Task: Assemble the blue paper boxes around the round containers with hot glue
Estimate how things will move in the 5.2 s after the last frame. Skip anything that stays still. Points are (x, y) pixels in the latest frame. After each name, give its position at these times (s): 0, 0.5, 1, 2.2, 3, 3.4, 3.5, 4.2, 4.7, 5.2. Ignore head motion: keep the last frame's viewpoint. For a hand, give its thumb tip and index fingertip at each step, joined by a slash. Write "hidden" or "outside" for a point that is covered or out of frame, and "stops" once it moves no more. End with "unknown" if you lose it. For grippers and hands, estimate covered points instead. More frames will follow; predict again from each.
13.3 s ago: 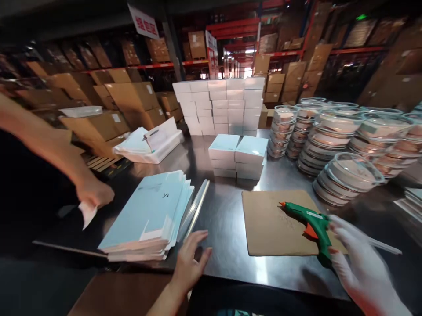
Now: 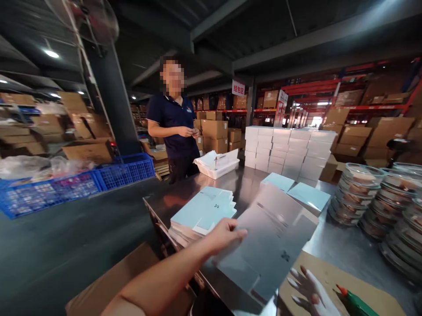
green hot glue gun: (357, 304) (357, 304) (357, 304) outside outside outside stops
light blue paper box: (269, 241) (325, 250) (319, 281) (295, 288) (301, 302) outside outside (313, 310) (309, 284) (277, 232)
left hand: (249, 232)/(241, 238) (296, 315)/(274, 225) (305, 300)/(292, 239) (291, 259)/(280, 240) (296, 268)/(286, 246) (303, 273)/(296, 255) (310, 287)/(303, 265) (306, 284)/(314, 281) (298, 269)/(291, 236) (272, 254)/(257, 228)

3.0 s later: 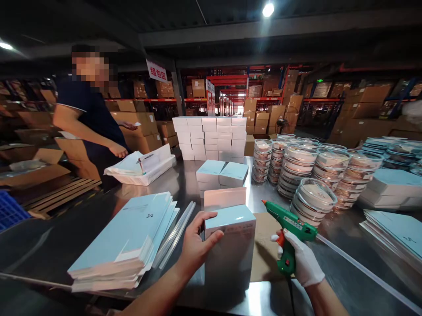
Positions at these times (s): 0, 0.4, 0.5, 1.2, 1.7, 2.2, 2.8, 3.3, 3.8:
green hot glue gun: (290, 230) (281, 238) stops
light blue paper box: (229, 250) (237, 257) (242, 260) (235, 248) (234, 233) (214, 207) (230, 226) (245, 255) (235, 254)
round clear container: (317, 194) (317, 194) (317, 194) (317, 194) (317, 194) (315, 195) (315, 185) (243, 250) hidden
left hand: (221, 229)/(216, 216) (225, 230)/(224, 218) (230, 236)/(229, 222) (226, 237)/(233, 230) (222, 229)/(219, 205) (209, 227)/(197, 212) (216, 243)/(204, 223) (228, 284)/(224, 254) (226, 263)/(225, 242)
right hand: (282, 228)/(279, 234) (282, 225)/(273, 216) (265, 220)/(257, 209) (254, 243)/(245, 232) (261, 235)/(259, 206) (323, 200)/(320, 198) (327, 188)/(326, 191) (271, 243)/(271, 211) (254, 243)/(248, 238)

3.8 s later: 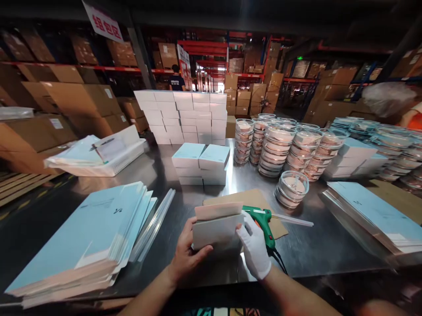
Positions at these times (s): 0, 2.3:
left hand: (209, 245)/(208, 226) (212, 231)/(210, 216)
right hand: (236, 223)/(231, 219) (242, 210)/(237, 198)

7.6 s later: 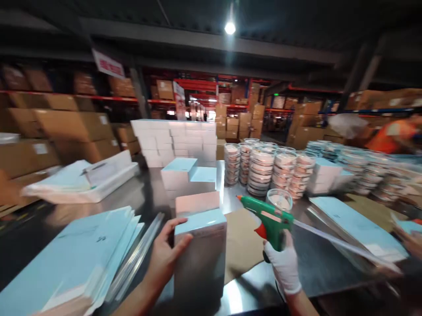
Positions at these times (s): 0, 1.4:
green hot glue gun: (270, 219) (261, 235)
light blue paper box: (200, 255) (218, 256)
left hand: (190, 233)/(184, 223) (206, 244)/(205, 231)
right hand: (265, 239)/(269, 226) (235, 224)/(229, 214)

